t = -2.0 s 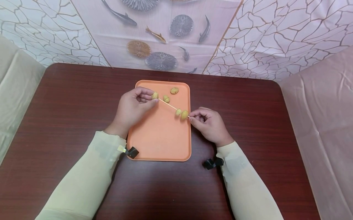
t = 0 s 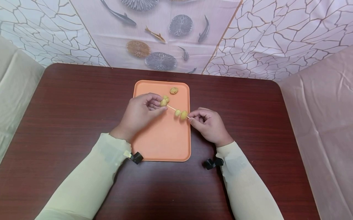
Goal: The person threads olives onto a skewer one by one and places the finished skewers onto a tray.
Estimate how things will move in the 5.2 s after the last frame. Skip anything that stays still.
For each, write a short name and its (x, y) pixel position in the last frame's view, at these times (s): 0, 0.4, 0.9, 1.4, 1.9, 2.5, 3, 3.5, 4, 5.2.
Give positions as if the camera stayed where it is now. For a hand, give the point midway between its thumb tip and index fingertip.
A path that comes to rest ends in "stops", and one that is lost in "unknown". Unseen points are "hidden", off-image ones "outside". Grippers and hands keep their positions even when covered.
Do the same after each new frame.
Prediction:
wooden skewer with olives: (173, 108) (173, 109) (173, 110) (173, 111) (173, 110) (173, 110) (174, 101) (177, 98) (176, 97) (172, 103)
green olive: (163, 103) (165, 104) (167, 105) (169, 107) (170, 108) (170, 108) (175, 102) (178, 98) (178, 99) (174, 104)
green olive: (166, 99) (166, 99) (166, 99) (166, 99) (166, 99) (166, 99) (166, 99) (166, 99) (166, 99) (149, 90)
left hand: (168, 105) (170, 107) (172, 109) (174, 110) (175, 111) (175, 111) (173, 106) (170, 100) (169, 101) (156, 90)
right hand: (192, 118) (191, 119) (191, 119) (191, 118) (191, 119) (191, 118) (194, 114) (197, 112) (197, 112) (194, 116)

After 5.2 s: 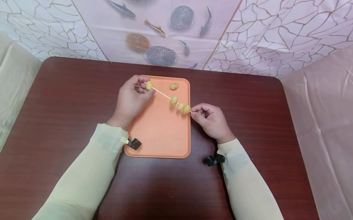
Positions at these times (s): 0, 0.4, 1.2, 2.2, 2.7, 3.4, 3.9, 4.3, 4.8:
green olive: (149, 86) (148, 84) (150, 83) (152, 87) (154, 88) (158, 90) (159, 91) (160, 92) (163, 94)
left hand: (156, 86) (155, 85) (154, 83) (158, 86) (159, 88) (162, 91) (164, 91) (165, 93) (168, 95)

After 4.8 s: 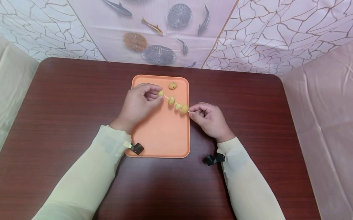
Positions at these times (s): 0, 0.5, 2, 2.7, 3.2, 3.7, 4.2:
wooden skewer with olives: (171, 100) (171, 100) (172, 101) (192, 85) (191, 86) (190, 86) (191, 89)
green olive: (172, 100) (172, 101) (172, 101) (193, 86) (193, 87) stops
green olive: (161, 94) (163, 96) (164, 96) (186, 79) (186, 81) (185, 82) (184, 85)
green olive: (173, 86) (173, 86) (173, 86) (173, 86) (175, 85) (174, 89) (163, 79)
left hand: (166, 94) (168, 97) (170, 97) (173, 86) (181, 85) (179, 90) (169, 81)
right hand: (192, 112) (192, 113) (193, 112) (213, 100) (213, 102) stops

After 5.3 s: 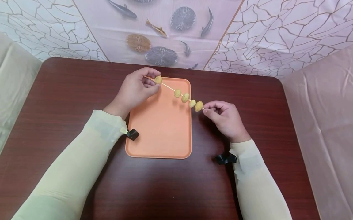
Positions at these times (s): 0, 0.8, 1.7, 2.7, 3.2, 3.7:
wooden skewer with olives: (183, 96) (182, 99) (181, 101) (178, 101) (175, 106) hidden
green olive: (185, 98) (183, 100) (182, 102) (179, 102) (175, 107) hidden
green olive: (178, 94) (176, 97) (174, 99) (172, 99) (170, 101) hidden
green olive: (158, 80) (158, 85) (164, 92) (165, 94) (166, 96) hidden
left hand: (164, 81) (163, 88) (169, 94) (169, 95) (171, 96) unknown
right hand: (207, 109) (205, 111) (204, 113) (200, 114) (195, 125) unknown

